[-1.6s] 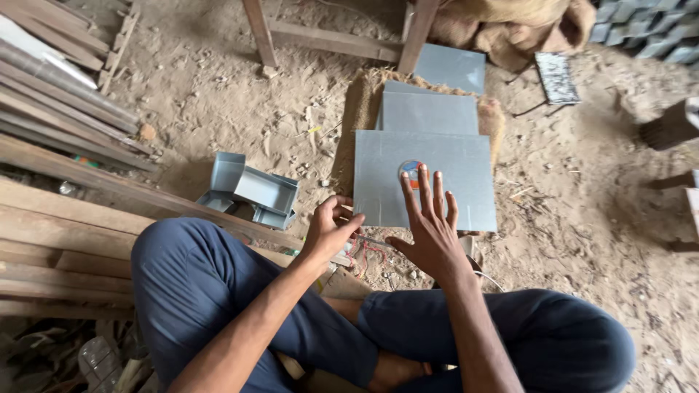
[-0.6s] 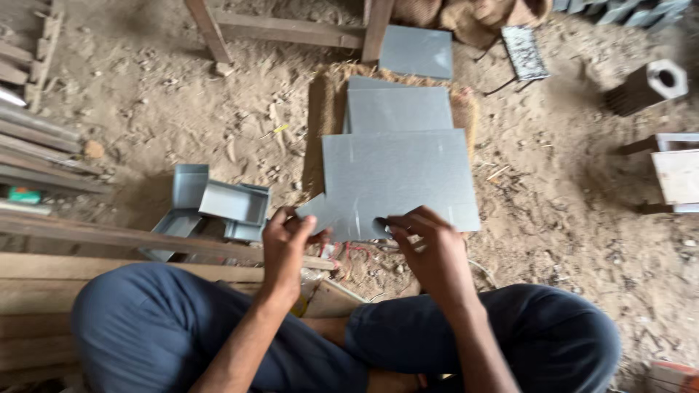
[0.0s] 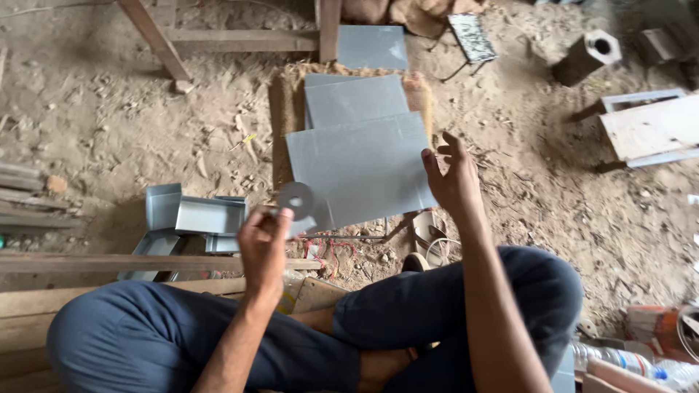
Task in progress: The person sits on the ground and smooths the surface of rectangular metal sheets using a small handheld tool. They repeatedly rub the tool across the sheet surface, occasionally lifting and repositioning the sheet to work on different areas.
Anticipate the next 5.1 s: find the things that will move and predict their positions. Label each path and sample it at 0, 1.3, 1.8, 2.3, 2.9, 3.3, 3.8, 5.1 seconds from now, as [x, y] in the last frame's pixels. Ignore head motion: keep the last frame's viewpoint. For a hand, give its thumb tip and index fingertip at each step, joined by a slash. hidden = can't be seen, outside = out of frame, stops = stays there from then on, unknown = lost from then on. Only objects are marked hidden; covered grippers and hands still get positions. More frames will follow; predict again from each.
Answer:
rectangular grey metal sheet: [360, 170] [687, 357] outside outside outside outside outside outside
small abrasive disc with colourful label: [295, 201] hidden hidden hidden [250, 183] [259, 185] [265, 187] [395, 253]
small square metal piece: [299, 225] [236, 186] [239, 191] [242, 197] [245, 202] [255, 207] [264, 210] [399, 276]
left hand: [288, 209]/[287, 218] [216, 187]/[231, 178] unknown
right hand: [424, 150]/[445, 131] outside outside outside outside outside outside [488, 276]/[481, 256]

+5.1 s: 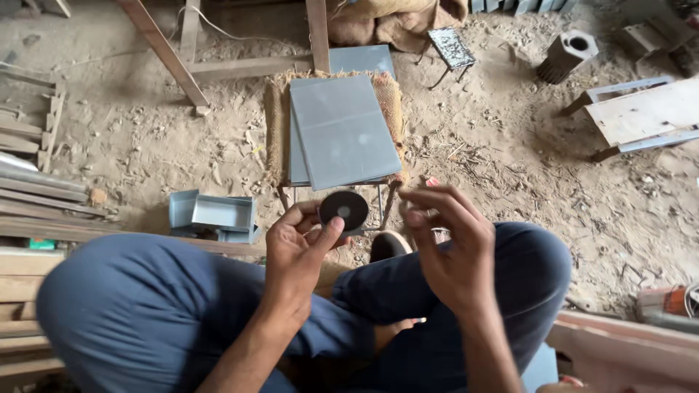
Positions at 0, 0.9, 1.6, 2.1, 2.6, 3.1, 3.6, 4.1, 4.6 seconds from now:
rectangular grey metal sheet: [344, 131] [344, 131] [341, 134] [339, 133] [334, 134] [330, 134] [335, 144] [338, 146] [344, 141]
small abrasive disc with colourful label: [343, 211] [396, 166] [384, 162] [380, 162] [375, 166] [354, 175] [353, 189] [356, 185] [358, 170]
small square metal piece: [347, 231] [324, 193] [282, 168] [283, 169] [280, 170] [269, 169] hidden hidden hidden
left hand: [338, 219]/[333, 203] [330, 182]/[330, 179] [293, 167]/[281, 161] [292, 165]/[281, 165] [283, 162]/[276, 165] [269, 157]/[278, 162] [276, 150]/[276, 166] [280, 152]/[281, 164] [280, 153]/[286, 163]
right hand: [413, 216]/[407, 199] [404, 163]/[400, 162] [389, 152]/[392, 152] [386, 155]/[388, 156] [376, 161]/[380, 154] [360, 168]/[370, 146] [359, 181]/[372, 165] [364, 181]/[372, 169] [365, 160]/[375, 139]

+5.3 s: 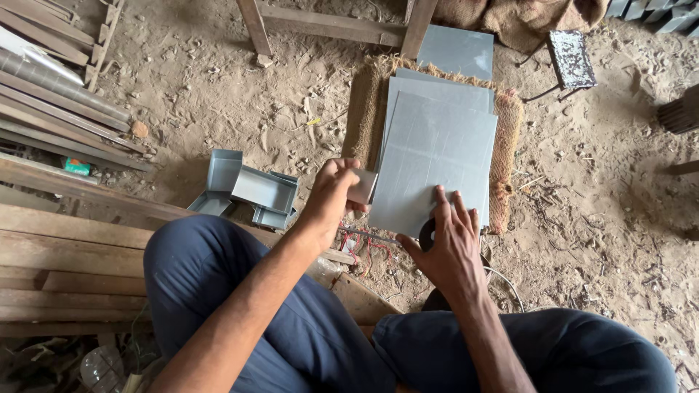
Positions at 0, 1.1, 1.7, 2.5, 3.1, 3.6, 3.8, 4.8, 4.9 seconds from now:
small abrasive disc with colourful label: [428, 234] [434, 237] [419, 245] [425, 240] [425, 238] [426, 238] [425, 238] [428, 249] [424, 251]
small square metal piece: [362, 187] [393, 223] [394, 239] [399, 228] stops
left hand: [355, 176]/[357, 169] [382, 228]/[380, 218] [385, 230]/[375, 222] [372, 213]/[373, 216] [369, 220]/[372, 216] [369, 223]/[369, 223] [370, 223]/[370, 222] [407, 222]/[400, 227] [406, 223]/[400, 226]
right hand: [397, 239]/[445, 188] [425, 232]/[425, 201] [387, 259]/[392, 209] [394, 250]/[407, 214] [392, 250]/[407, 213] [393, 248]/[409, 212] [393, 249]/[410, 212] [421, 248]/[430, 245] [417, 252]/[427, 251]

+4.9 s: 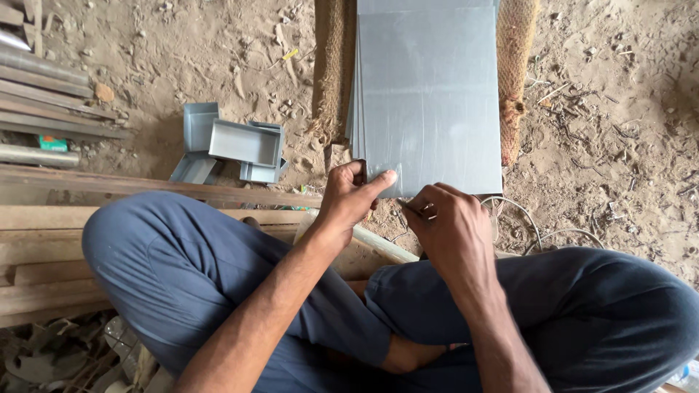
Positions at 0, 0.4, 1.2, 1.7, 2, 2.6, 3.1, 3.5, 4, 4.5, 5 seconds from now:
small abrasive disc with colourful label: [413, 210] [412, 204] [420, 166] [414, 176] [458, 211] [434, 177] [428, 169] [414, 158] [405, 165] [445, 217] [413, 169]
left hand: [392, 177]/[386, 180] [391, 178]/[378, 181] [389, 180]/[383, 180] [389, 175]/[383, 181] [393, 182]/[383, 193] [397, 186]/[393, 190] [394, 176]/[382, 172] [393, 178]/[396, 183] [388, 181]/[389, 183] [393, 188]/[380, 193] [391, 186]/[391, 190]
right hand: [405, 212]/[416, 209] [402, 207]/[412, 204] [416, 159]/[425, 160] [407, 176]/[420, 179] [451, 203]/[456, 208] [432, 181]/[449, 148] [425, 155]/[434, 152] [414, 150]/[423, 146] [404, 157]/[415, 152] [448, 214]/[454, 199] [409, 168]/[413, 149]

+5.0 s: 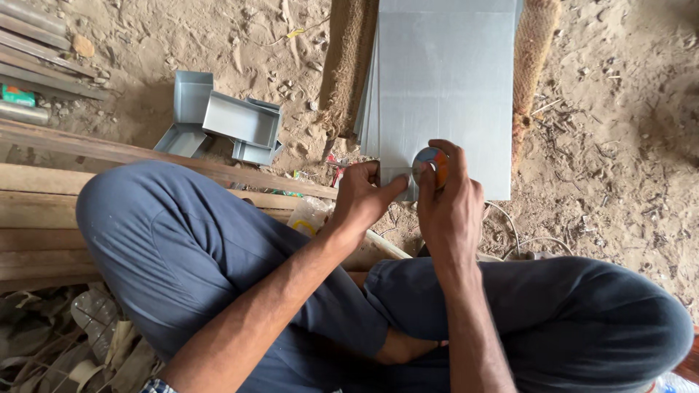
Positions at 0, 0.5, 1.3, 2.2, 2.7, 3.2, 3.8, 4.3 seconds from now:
rectangular grey metal sheet: [446, 106] [444, 98] [432, 117] [441, 147] [444, 146] [441, 141] [434, 133] [431, 127]
small abrasive disc with colourful label: [431, 167] [429, 159] [453, 205] [440, 239] [436, 195] [382, 122] [370, 113] [362, 99]
small square metal piece: [398, 183] [397, 178] [370, 182] [354, 117] [347, 117] [345, 116] [344, 116] [341, 109]
left hand: [403, 182]/[402, 187] [403, 175]/[402, 182] [379, 178]/[373, 185] [359, 129]/[353, 106] [357, 126]/[349, 105] [361, 124]/[347, 107] [358, 118]/[344, 106] [354, 113]/[339, 102]
right hand: [428, 165]/[433, 147] [425, 156]/[429, 142] [457, 195]/[459, 192] [448, 233]/[452, 221] [433, 207]/[452, 178] [382, 128]/[387, 137] [367, 112]/[374, 124] [358, 105]/[363, 118]

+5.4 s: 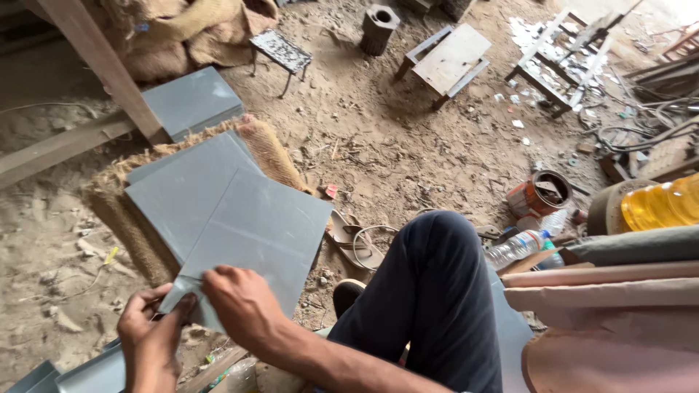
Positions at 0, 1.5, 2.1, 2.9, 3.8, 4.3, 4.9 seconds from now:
rectangular grey metal sheet: [258, 246] [230, 270] [254, 249] [232, 245] stops
small abrasive disc with colourful label: hidden [293, 266] [313, 231] [293, 231] stops
small square metal piece: [178, 295] [177, 365] [238, 305] hidden hidden hidden hidden
left hand: [189, 296]/[173, 287] [175, 362]/[181, 358] [241, 308]/[224, 306] [354, 346]/[345, 312] [337, 335]/[330, 308] [332, 331]/[325, 308] [329, 323]/[324, 303]
right hand: [216, 291]/[213, 285] [302, 265]/[300, 249] [309, 236]/[314, 209] [419, 292]/[423, 287] [418, 288]/[425, 279] [425, 291]/[434, 279] [445, 327]/[452, 306]

